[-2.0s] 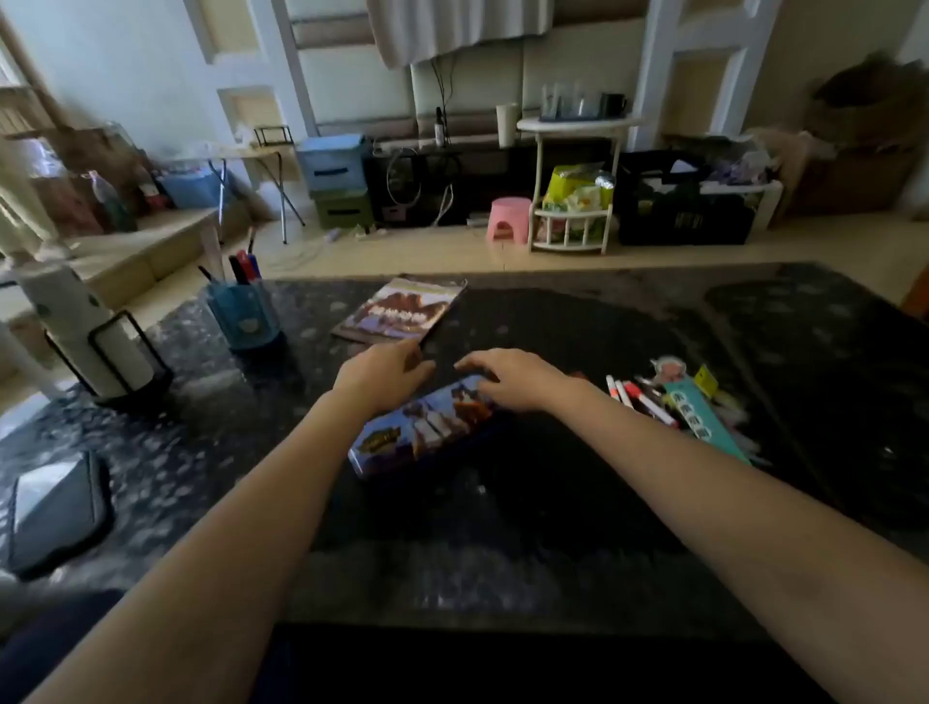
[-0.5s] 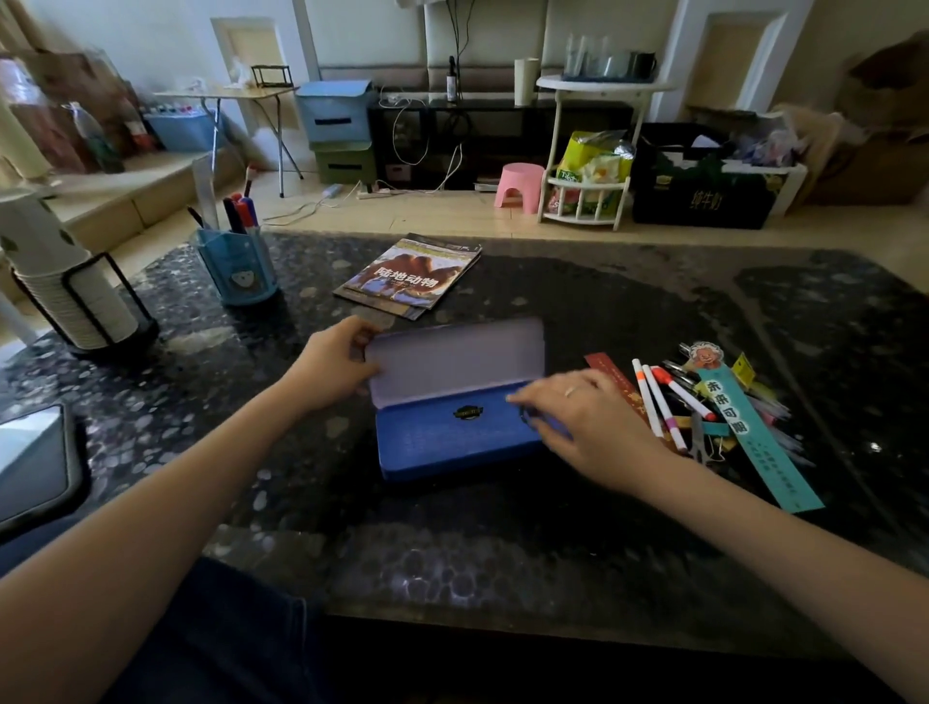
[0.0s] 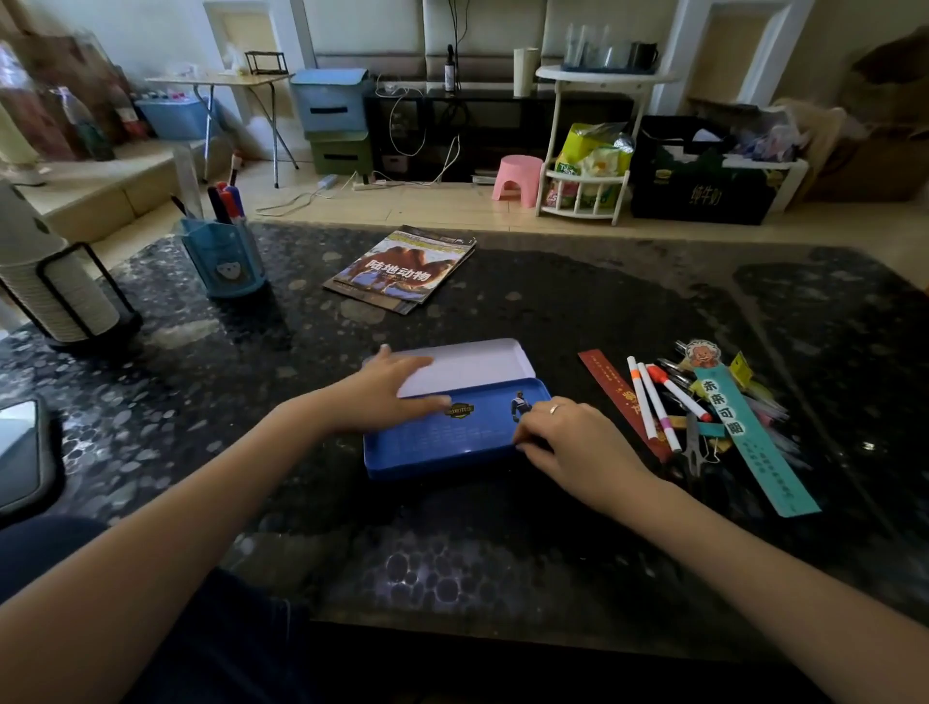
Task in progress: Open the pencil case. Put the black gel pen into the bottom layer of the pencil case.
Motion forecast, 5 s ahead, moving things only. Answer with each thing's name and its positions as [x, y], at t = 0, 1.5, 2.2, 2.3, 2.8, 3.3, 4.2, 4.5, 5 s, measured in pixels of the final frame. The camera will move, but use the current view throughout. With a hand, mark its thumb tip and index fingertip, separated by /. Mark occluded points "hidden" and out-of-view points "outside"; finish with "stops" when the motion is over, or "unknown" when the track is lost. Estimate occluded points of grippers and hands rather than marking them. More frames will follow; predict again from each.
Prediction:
blue metal pencil case: [454, 406] [459, 365] stops
blue pencil case tray: [456, 425] [535, 476] [533, 475] [533, 475] [550, 476] [553, 475] [553, 475] [564, 477] [597, 485]
black gel pen: hidden hidden hidden hidden hidden hidden [707, 392] [676, 381] [632, 402]
long teal bookmark: [748, 431] [748, 431] [752, 427] [752, 424] [756, 420] [781, 408] [764, 428] [752, 417] [775, 431]
left hand: [450, 399]/[433, 352] [487, 441]/[486, 434] [483, 422]/[456, 423] [484, 422]/[459, 424] [490, 421]/[479, 424] [490, 422]/[481, 424] [492, 422]/[481, 426] [498, 425]/[488, 430] [511, 435]/[512, 437]
right hand: [514, 437]/[511, 432] [630, 433]/[633, 433] [704, 416]/[732, 385] [706, 420]/[747, 381] [701, 389]/[706, 360] [718, 395]/[711, 365] [717, 396]/[722, 402] [690, 379]/[696, 371] [638, 410]/[619, 388]

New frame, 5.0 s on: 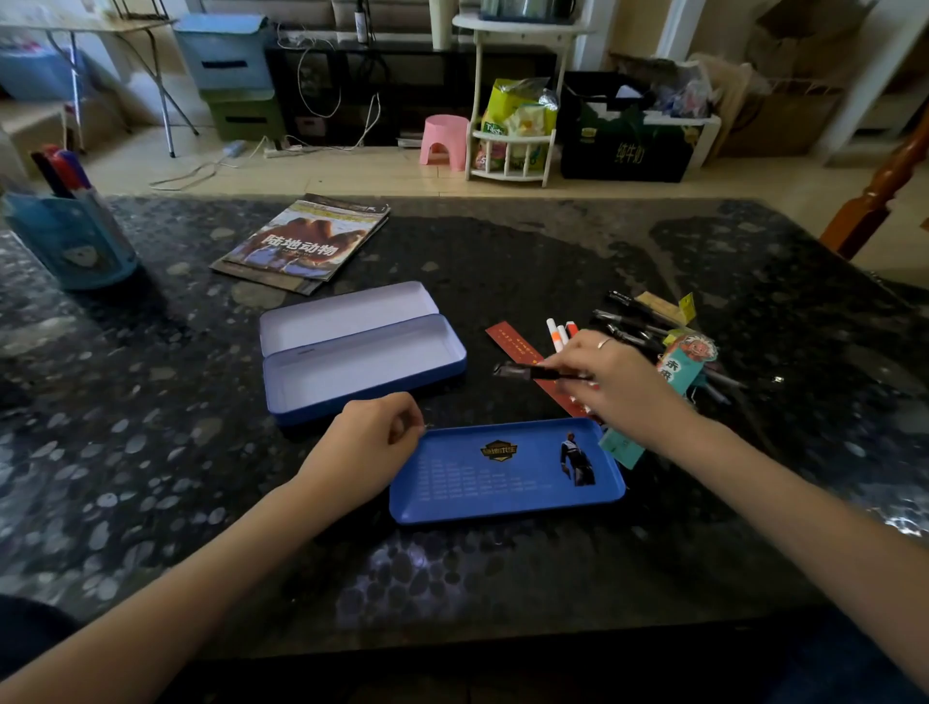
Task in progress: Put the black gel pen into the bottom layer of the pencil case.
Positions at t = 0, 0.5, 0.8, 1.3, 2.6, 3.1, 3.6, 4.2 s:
black gel pen: [549, 373] [477, 444] [482, 443] [484, 426] [483, 435] [473, 433] [497, 433] [492, 429]
black gel pen: hidden hidden hidden [622, 365] [490, 454] [470, 447] [494, 446] [489, 443]
left hand: [424, 421]/[425, 423] [452, 441]/[447, 429] [446, 437]/[441, 430] [427, 426]/[410, 420] [430, 438]/[439, 429] [444, 447]/[460, 423] [434, 452]/[456, 415] [429, 447]/[450, 413]
right hand: [555, 381]/[535, 360] [496, 451]/[479, 432] [494, 451]/[479, 431] [626, 354]/[617, 342] [490, 460]/[483, 454] [472, 449]/[478, 444] [640, 369]/[627, 342] [671, 379]/[686, 373]

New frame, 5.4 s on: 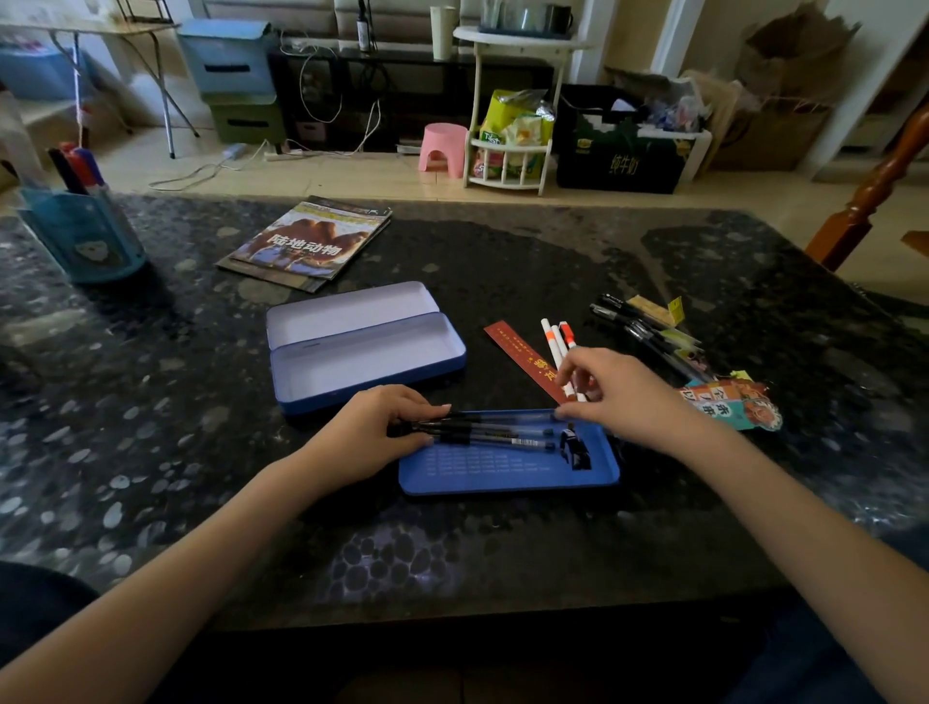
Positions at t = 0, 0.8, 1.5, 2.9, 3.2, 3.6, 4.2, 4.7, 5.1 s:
blue pencil case tray: [508, 451] [508, 451] [508, 451] [508, 451] [508, 451] [508, 451] [521, 413] stops
black gel pen: [486, 440] [499, 402] stops
black gel pen: hidden hidden hidden [659, 335] [655, 340] [606, 332] [511, 421] [508, 407] [507, 398]
black gel pen: [639, 331] [639, 331] [639, 331] [639, 331] [639, 331] [639, 331] [639, 331] [639, 331] [619, 311]
long teal bookmark: [711, 406] [764, 439] [743, 421] stops
left hand: [432, 436]/[456, 398] [434, 435]/[456, 398] [430, 429]/[450, 393] [451, 435]/[467, 389] [452, 434]/[466, 388] [453, 473]/[466, 385] [460, 454]/[457, 361] [450, 480]/[466, 405] [445, 444]/[462, 397]
right hand: [549, 412]/[553, 385] [686, 426]/[696, 400] [668, 365]/[682, 357] [683, 330]/[681, 312] [667, 348]/[670, 337] [610, 339]/[607, 326] [516, 427]/[502, 416] [498, 417]/[509, 407] [630, 314]/[626, 301]

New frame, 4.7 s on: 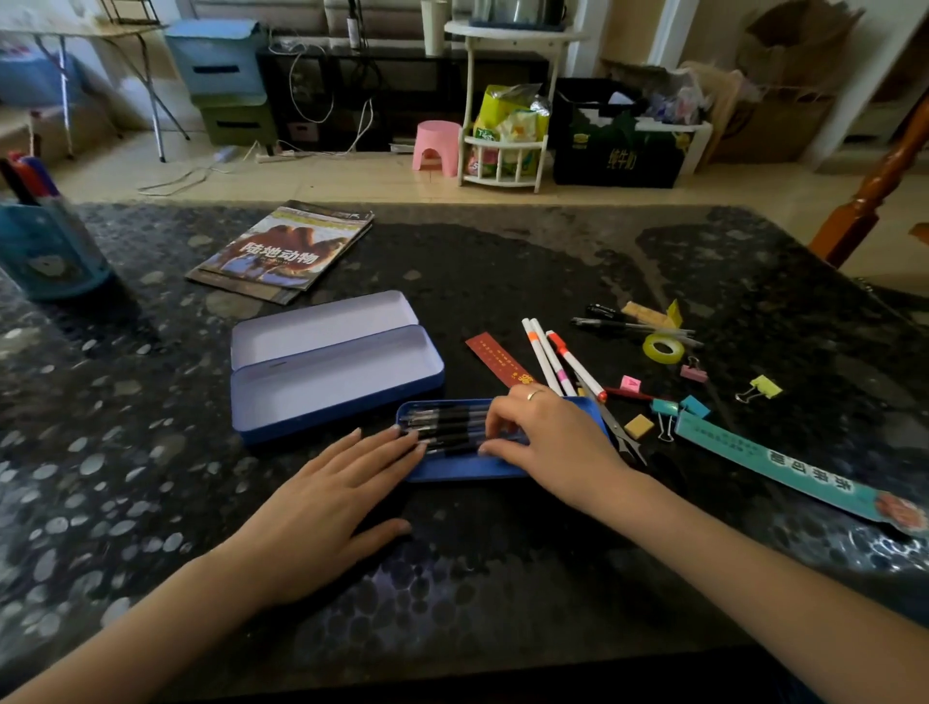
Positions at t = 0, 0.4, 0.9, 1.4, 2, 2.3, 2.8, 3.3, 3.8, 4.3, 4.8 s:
black gel pen: [627, 327] [607, 323] [569, 334] [472, 459] [473, 468] stops
black gel pen: [633, 321] [633, 321] [633, 321] [633, 321] [633, 321] [608, 319] [593, 313] [485, 449] [454, 457] [452, 458] [474, 459]
left hand: [415, 522]/[436, 433] [408, 482]/[434, 423] [432, 490]/[431, 468] [431, 482]/[433, 461] [417, 467]/[428, 462] [414, 480]/[426, 462] [413, 481]/[423, 461] [422, 498]/[437, 466] [413, 482]/[418, 464] [414, 484]/[423, 466] [416, 480]/[413, 441]
right hand: [474, 444]/[487, 432] [621, 323]/[617, 309] [590, 342]/[578, 327] [492, 463]/[476, 448] [503, 379]/[497, 373] [624, 322]/[605, 288] [590, 312]/[580, 300] [487, 448]/[462, 430] [450, 451]/[440, 438] [454, 456]/[437, 444] [477, 435]/[461, 425]

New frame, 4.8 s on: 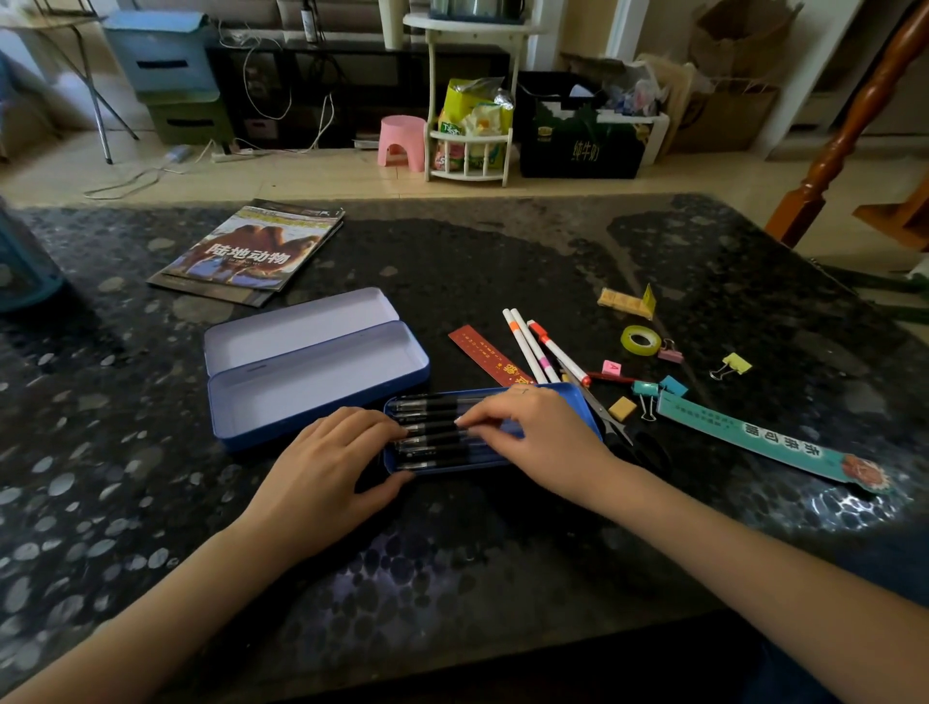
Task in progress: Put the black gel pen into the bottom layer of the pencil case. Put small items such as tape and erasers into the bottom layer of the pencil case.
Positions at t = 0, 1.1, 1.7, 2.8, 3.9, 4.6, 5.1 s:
yellow eraser wrapper: [627, 302] [627, 302] [627, 302] [627, 302] [614, 302] [616, 318] [617, 316]
left hand: [411, 475]/[404, 437] [413, 474]/[401, 411] [415, 475]/[424, 408] [416, 477]/[426, 402] stops
right hand: [469, 426]/[452, 417] [529, 389]/[505, 385] [528, 392]/[500, 390] [520, 395]/[504, 387] [615, 312]/[632, 302] [594, 319]/[586, 303] [622, 335]/[623, 295]

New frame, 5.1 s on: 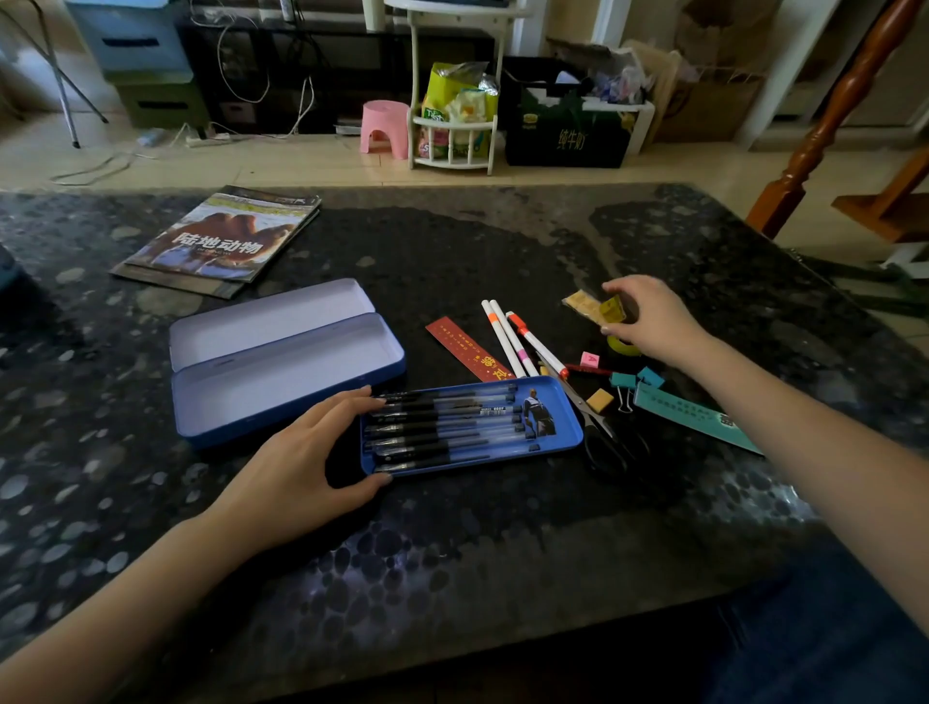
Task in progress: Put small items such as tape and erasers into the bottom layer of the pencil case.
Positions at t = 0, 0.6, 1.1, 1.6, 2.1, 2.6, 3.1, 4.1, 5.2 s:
yellow tape roll: [624, 341] [550, 377] [544, 397] stops
small pink eraser: [589, 360] [589, 360] [589, 360] [589, 360] [589, 354] [541, 395] stops
small tan eraser: [599, 399] [599, 399] [599, 399] [599, 399] [599, 399] [599, 399] [599, 399] [599, 399] [562, 422]
right hand: [600, 326]/[602, 286] [538, 398]/[517, 357] [531, 424]/[504, 371] [602, 327]/[586, 310] [579, 354]/[575, 343] [530, 390]/[537, 382] [528, 393]/[544, 369] [619, 371]/[616, 361] [544, 409]/[554, 400]

